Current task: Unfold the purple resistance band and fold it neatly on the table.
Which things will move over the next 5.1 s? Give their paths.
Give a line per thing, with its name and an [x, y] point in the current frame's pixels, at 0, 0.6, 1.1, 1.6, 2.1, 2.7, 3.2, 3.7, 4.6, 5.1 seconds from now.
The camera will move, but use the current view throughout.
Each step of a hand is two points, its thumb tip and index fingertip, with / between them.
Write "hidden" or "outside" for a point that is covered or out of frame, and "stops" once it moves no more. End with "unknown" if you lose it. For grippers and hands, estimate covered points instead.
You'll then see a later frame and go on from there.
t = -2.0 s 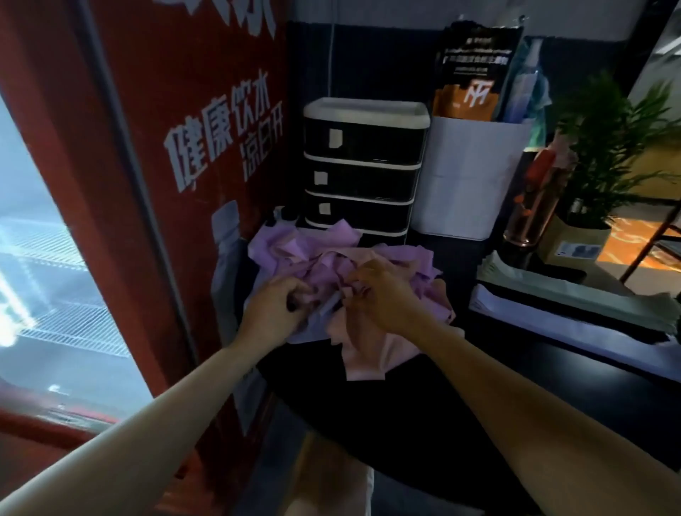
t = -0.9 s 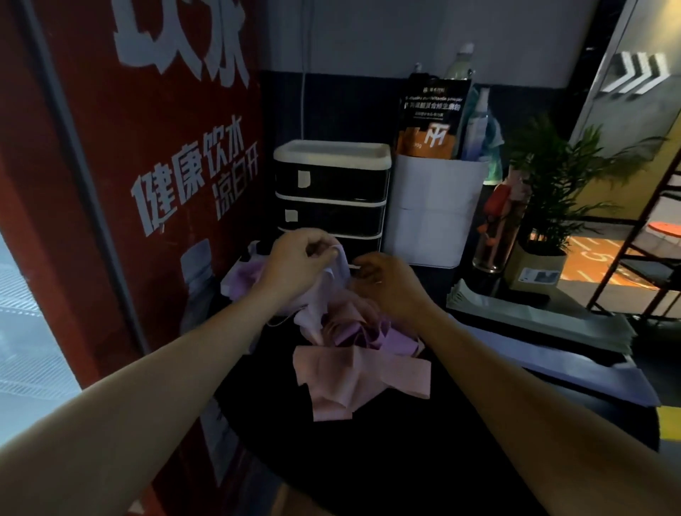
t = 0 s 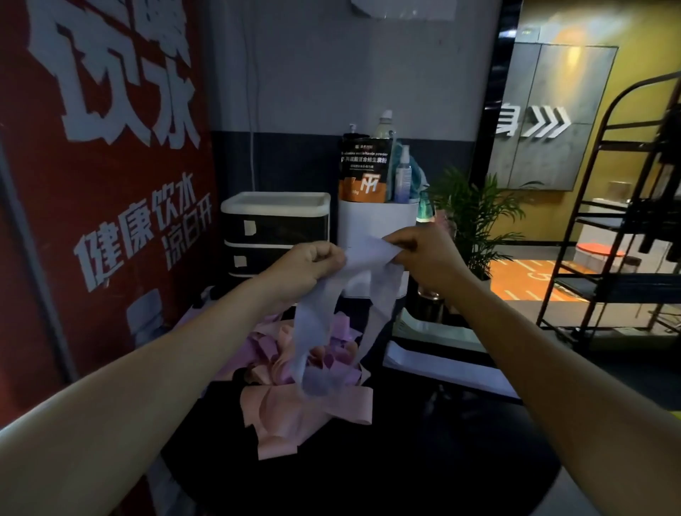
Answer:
lavender resistance band: [346, 282] [384, 318] [374, 330] [385, 364] [386, 338] [397, 320] [415, 315] [441, 341] [466, 368] [454, 368]
left hand: [344, 256]/[347, 269] [356, 289]/[359, 293] [348, 329]/[337, 330] [371, 318]/[376, 319] [369, 299]/[378, 278] [389, 260]/[391, 269] [357, 254]/[363, 255] [366, 300]/[373, 298] [395, 353]/[391, 341] [400, 375]/[401, 336]
right hand: [387, 254]/[378, 245] [427, 277]/[420, 269] [452, 291]/[441, 290] [404, 337]/[399, 315] [383, 308]/[394, 312] [392, 303]/[408, 302] [468, 356]/[483, 366] [518, 361]/[514, 364] [561, 375]/[552, 368] [442, 383]/[446, 348]

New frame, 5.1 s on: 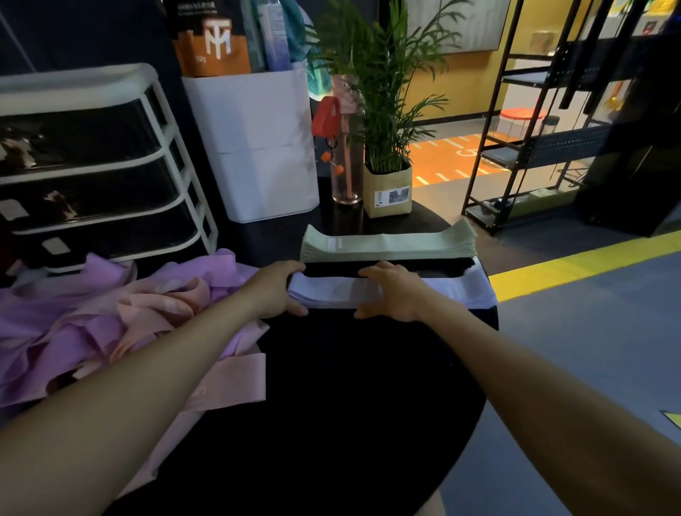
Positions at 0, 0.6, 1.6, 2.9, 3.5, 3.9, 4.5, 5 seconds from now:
lavender resistance band: hidden hidden outside outside [27, 175] [171, 189] [303, 279] [291, 295]
pile of pink and purple bands: [138, 325] [138, 325] [122, 352] [129, 356] [121, 336] stops
left hand: [305, 312]/[303, 263] [304, 286]/[308, 251] [29, 402]/[8, 380] outside outside [59, 75]/[116, 113] [287, 289]/[265, 255] [270, 246]/[257, 246]
right hand: [354, 312]/[358, 267] [346, 295]/[346, 261] [41, 353]/[41, 322] [106, 275]/[106, 274] [67, 205]/[98, 185] [172, 170]/[202, 197] [301, 208]/[299, 215] [301, 233]/[304, 248]

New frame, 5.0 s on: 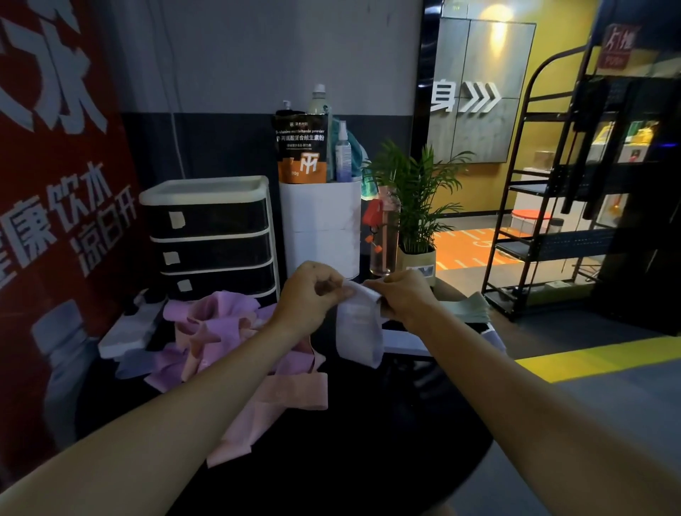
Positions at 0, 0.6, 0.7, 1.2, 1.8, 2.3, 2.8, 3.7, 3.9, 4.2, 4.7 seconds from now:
lavender resistance band: [359, 325] [350, 336] [348, 337] [389, 321] [426, 323] [423, 327] [425, 333] [412, 331] [405, 331] [410, 335] [410, 335]
pile of pink and purple bands: [229, 346] [229, 346] [229, 346] [229, 346] [229, 346] [229, 346] [229, 346] [229, 346] [229, 346] [229, 346] [254, 361]
left hand: [351, 289]/[344, 288] [359, 246]/[347, 252] [358, 245]/[348, 249] [391, 331]/[391, 312] [367, 359]/[373, 342] [346, 308]/[344, 310] [350, 319]/[344, 323] [362, 353]/[359, 326] [357, 353]/[355, 328] [365, 324]/[367, 309] [240, 310]/[243, 297]
right hand: [366, 285]/[367, 295] [362, 240]/[362, 251] [356, 244]/[356, 248] [432, 226]/[429, 229] [501, 282]/[500, 285] [499, 318]/[498, 319] [504, 336]/[501, 340] [406, 352]/[409, 324] [402, 352]/[403, 325] [389, 340]/[393, 314] [265, 328]/[268, 303]

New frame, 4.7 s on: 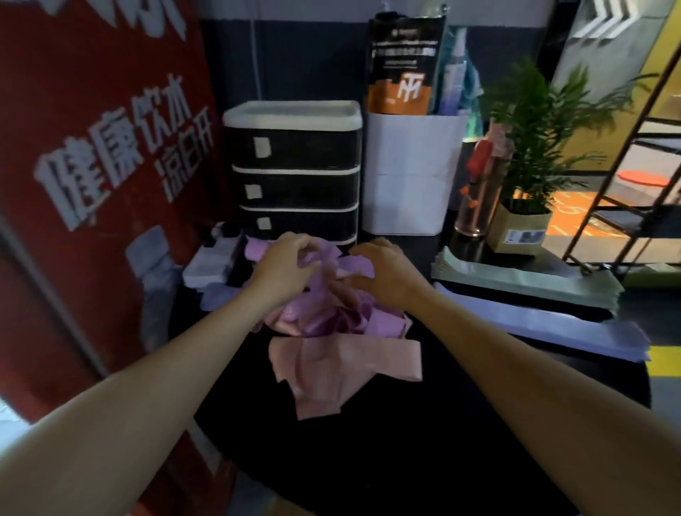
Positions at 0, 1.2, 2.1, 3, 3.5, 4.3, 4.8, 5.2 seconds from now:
lavender resistance band: [219, 297] [213, 291] [320, 192] [410, 222] [422, 271] [433, 288] [456, 294] [471, 286]
pile of pink and purple bands: [332, 317] [303, 315] [343, 310] stops
left hand: [319, 259]/[321, 245] [204, 289]/[217, 287] [336, 134]/[340, 120] [409, 207]/[406, 198] [386, 226]/[385, 216] [434, 221]/[435, 217] [468, 237]/[466, 228] [493, 248]/[495, 232]
right hand: [344, 282]/[347, 254] [284, 288]/[280, 265] [353, 175]/[353, 195] [454, 171]/[462, 189] [481, 223]/[485, 236] [475, 231]/[476, 226] [482, 231]/[480, 235] [511, 207]/[503, 208]

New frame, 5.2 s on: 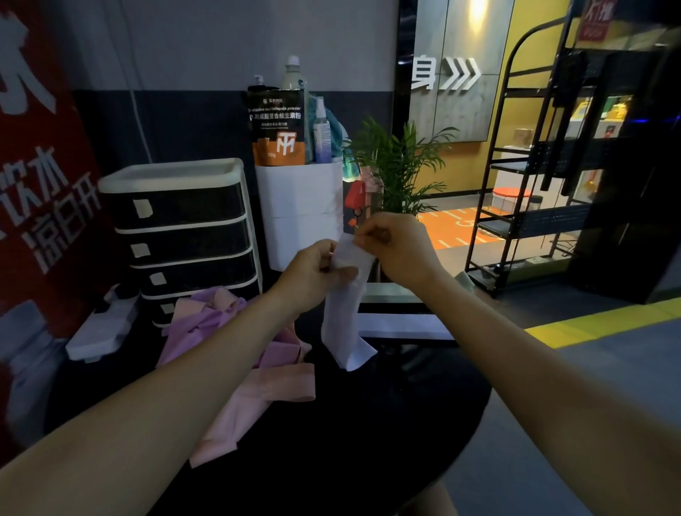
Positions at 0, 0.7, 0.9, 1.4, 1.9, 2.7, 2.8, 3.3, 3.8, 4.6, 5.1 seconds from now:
lavender resistance band: [346, 303] [392, 275] [397, 283] [410, 317] [403, 317] [394, 317] [394, 317] [391, 321] [385, 323] [385, 324] [405, 323]
left hand: [355, 269]/[353, 256] [340, 298]/[324, 299] [326, 291]/[322, 287] [336, 306]/[336, 293] [345, 307]/[338, 293] [344, 327]/[333, 296] [343, 329]/[333, 297] [344, 330]/[336, 299] [343, 331]/[335, 298] [343, 330]/[340, 307] [389, 331]/[386, 300]
right hand: [360, 236]/[355, 237] [478, 230]/[474, 232] [486, 254]/[483, 258] [490, 307]/[488, 315] [444, 309]/[451, 297] [392, 324]/[401, 311] [396, 323]/[401, 309] [393, 325]/[398, 309] [389, 327]/[385, 310] [389, 327]/[386, 310] [420, 338]/[415, 299]

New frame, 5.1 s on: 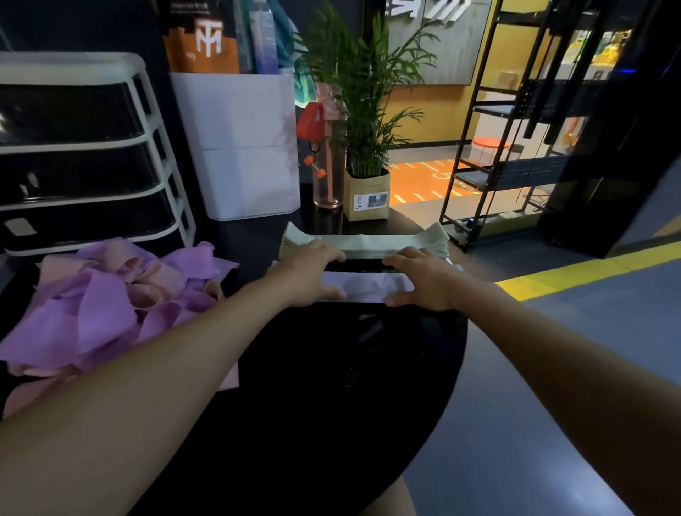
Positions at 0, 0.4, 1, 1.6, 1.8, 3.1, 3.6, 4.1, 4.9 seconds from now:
lavender resistance band: [364, 285] [377, 282] [352, 282] stops
pile of pink and purple bands: [117, 309] [117, 309] [117, 309] [141, 329] [111, 333] [142, 337] [112, 294] [95, 350] [126, 352]
left hand: [347, 293]/[345, 255] [352, 300]/[357, 266] [321, 298]/[328, 273] [76, 341]/[98, 316] [2, 359]/[4, 357] [115, 311]/[100, 269] [42, 208]/[32, 201] [60, 346]/[93, 319] [80, 297]/[45, 296]
right hand: [384, 301]/[381, 254] [396, 300]/[389, 263] [352, 289]/[342, 264] [163, 320]/[157, 275] [124, 306]/[118, 277] [153, 294]/[156, 287] [141, 214]/[153, 220] [170, 302]/[141, 311] [154, 265]/[170, 275]

